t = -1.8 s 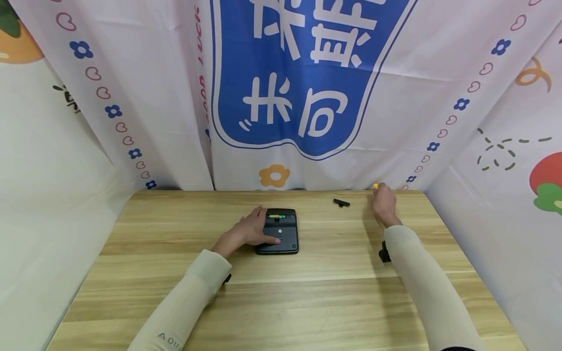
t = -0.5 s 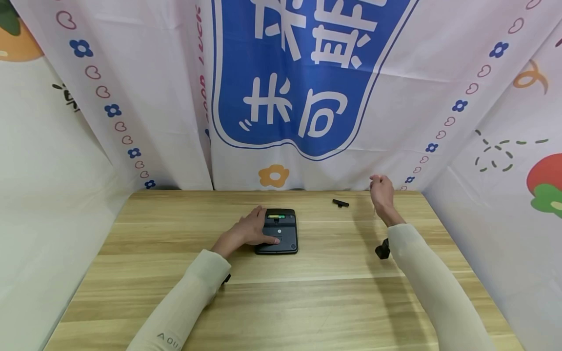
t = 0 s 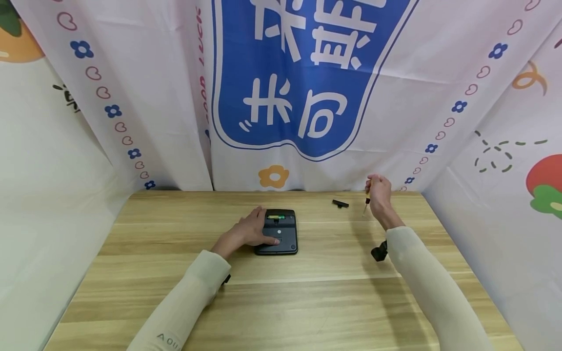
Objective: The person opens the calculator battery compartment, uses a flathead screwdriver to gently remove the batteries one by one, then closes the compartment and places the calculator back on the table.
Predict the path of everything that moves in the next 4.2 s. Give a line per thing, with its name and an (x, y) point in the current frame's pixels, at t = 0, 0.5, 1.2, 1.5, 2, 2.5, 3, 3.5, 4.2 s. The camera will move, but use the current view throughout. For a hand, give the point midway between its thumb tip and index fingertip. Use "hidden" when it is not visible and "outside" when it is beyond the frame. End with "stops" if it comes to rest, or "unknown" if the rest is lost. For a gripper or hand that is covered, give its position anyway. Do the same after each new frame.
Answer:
yellow-handled screwdriver: (368, 194) (359, 193) (344, 192) (335, 191) (322, 192) (310, 194) (303, 194) (298, 196) (289, 198)
right hand: (362, 176) (355, 173) (343, 173) (336, 173) (325, 173) (312, 175) (303, 177) (296, 179) (280, 182)

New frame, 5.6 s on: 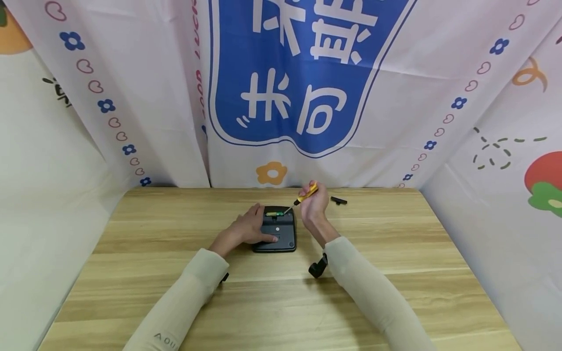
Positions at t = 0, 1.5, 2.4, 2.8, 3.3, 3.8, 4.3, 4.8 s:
yellow-handled screwdriver: (304, 197) (303, 197) (319, 194) (328, 193) (343, 189) (361, 187) (374, 187) (383, 184)
right hand: (304, 183) (305, 181) (323, 183) (334, 180) (351, 177) (368, 174) (381, 170) (379, 167)

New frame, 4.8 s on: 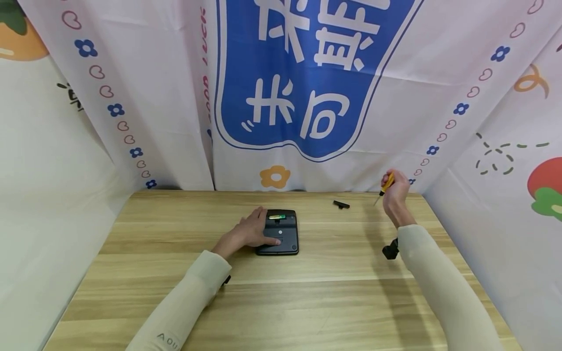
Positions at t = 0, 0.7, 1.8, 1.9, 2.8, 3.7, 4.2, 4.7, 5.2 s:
yellow-handled screwdriver: (385, 188) (377, 185) (370, 203) (370, 204) (375, 210) (377, 211) stops
right hand: (381, 171) (365, 186) (357, 205) (356, 206) (355, 207) (355, 199) (350, 198) (342, 199) (331, 200)

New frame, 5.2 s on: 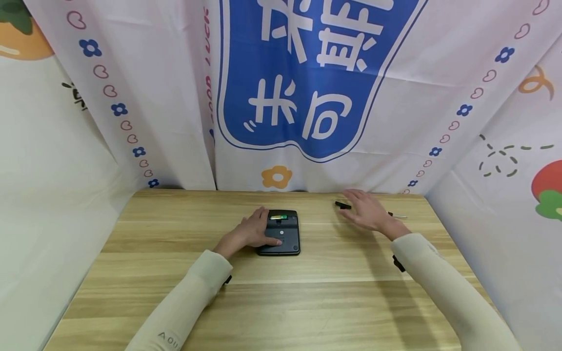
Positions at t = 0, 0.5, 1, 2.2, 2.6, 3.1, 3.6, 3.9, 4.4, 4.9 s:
right hand: (332, 201) (322, 202) (311, 204) (286, 211) (280, 214) (273, 217) (270, 217) (268, 217) (271, 220) (272, 222)

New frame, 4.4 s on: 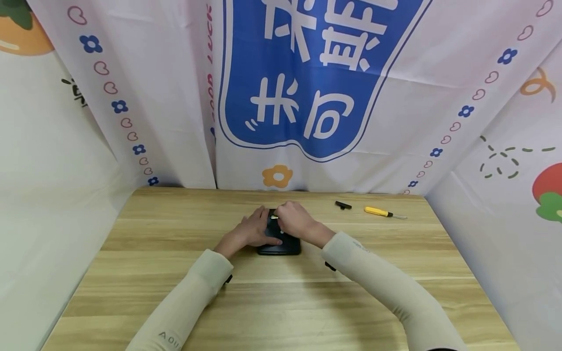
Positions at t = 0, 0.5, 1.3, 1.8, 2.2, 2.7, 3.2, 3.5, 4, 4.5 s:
green and gold battery: (278, 216) (278, 217) (277, 216) (277, 216) (278, 212) (282, 209) (285, 209) (289, 209) (295, 209) (302, 209)
right hand: (271, 219) (272, 221) (270, 218) (271, 219) (272, 216) (272, 210) (275, 206) (279, 206) (285, 207) (293, 206)

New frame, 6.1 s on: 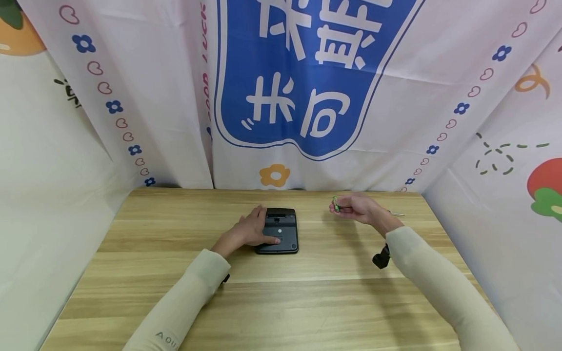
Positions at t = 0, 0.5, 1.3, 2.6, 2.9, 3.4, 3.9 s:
green and gold battery: (335, 204) (345, 205) (357, 206) (365, 209) stops
right hand: (326, 202) (335, 203) (348, 204) (355, 211) stops

